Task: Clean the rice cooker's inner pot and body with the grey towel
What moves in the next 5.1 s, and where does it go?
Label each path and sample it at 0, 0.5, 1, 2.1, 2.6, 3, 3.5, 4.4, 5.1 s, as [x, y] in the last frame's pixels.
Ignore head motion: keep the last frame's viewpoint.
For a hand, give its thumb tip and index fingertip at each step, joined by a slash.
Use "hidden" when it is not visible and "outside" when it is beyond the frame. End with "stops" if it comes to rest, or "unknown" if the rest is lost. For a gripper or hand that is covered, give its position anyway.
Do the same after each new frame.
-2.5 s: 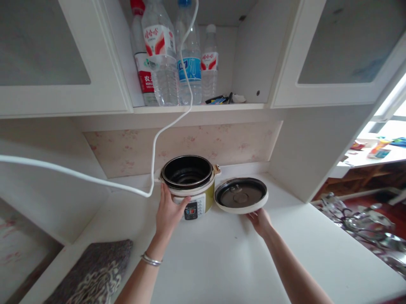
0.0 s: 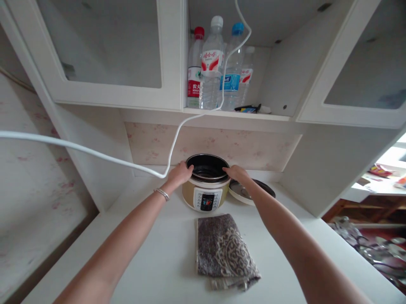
grey patterned towel: [225, 251] [225, 251] [225, 251] [215, 256] [217, 250] [219, 253] [214, 255] [202, 255] [203, 251]
gold and black inner pot: [207, 169] [209, 165] [184, 146] [143, 205] [148, 205] stops
right hand: [224, 169]/[228, 174] [226, 159]/[226, 163] [210, 137]/[212, 144] [230, 283]/[212, 247] [235, 261]/[217, 251] [226, 261]/[224, 247] [218, 241]/[217, 238] [207, 241]/[212, 231] [205, 243]/[211, 230]

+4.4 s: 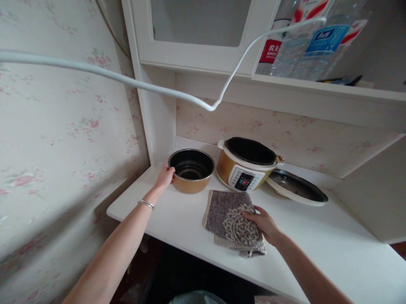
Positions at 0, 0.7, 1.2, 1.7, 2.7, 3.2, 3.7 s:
grey patterned towel: [235, 221] [235, 219] [246, 222] [253, 224] [229, 151] [201, 169] [205, 159]
right hand: [243, 212]/[246, 207] [238, 214]/[244, 206] [255, 209]/[253, 209] [258, 206]/[261, 212] [225, 149]/[228, 145] [201, 177]/[198, 180] [187, 173]/[188, 170]

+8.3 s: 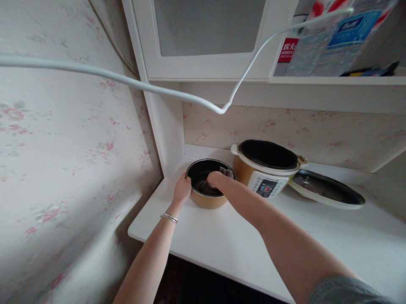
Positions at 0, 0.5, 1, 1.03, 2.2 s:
grey patterned towel: hidden hidden [236, 149] [239, 149] [227, 190]

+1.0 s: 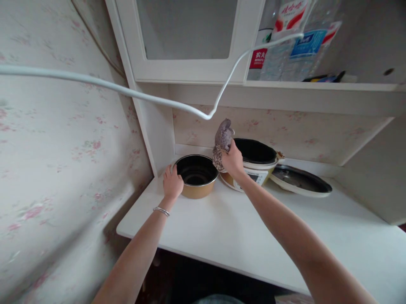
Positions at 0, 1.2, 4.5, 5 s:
grey patterned towel: [222, 145] [214, 185] hidden [210, 187]
left hand: [177, 175]/[176, 165] [192, 181]/[193, 184] [203, 181]/[207, 173] [187, 179]/[186, 174]
right hand: [224, 150]/[227, 138] [210, 194]/[215, 179] unknown

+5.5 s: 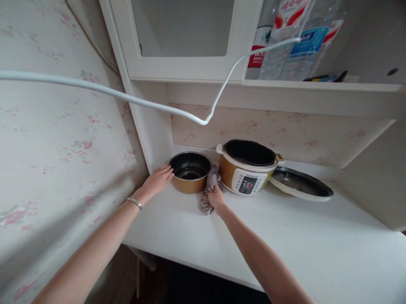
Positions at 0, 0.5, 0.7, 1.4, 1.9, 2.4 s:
grey patterned towel: [210, 188] [210, 191] [210, 188] [211, 188] [198, 195] [209, 203]
left hand: [173, 174]/[175, 168] [189, 188]/[196, 179] [175, 177]/[177, 172] [176, 178]/[178, 174] [192, 180]/[199, 173] [214, 204]/[210, 194]
right hand: [208, 191]/[210, 181] [207, 196]/[212, 183] [210, 192]/[211, 181] [210, 191]/[212, 179] [194, 199]/[196, 186] unknown

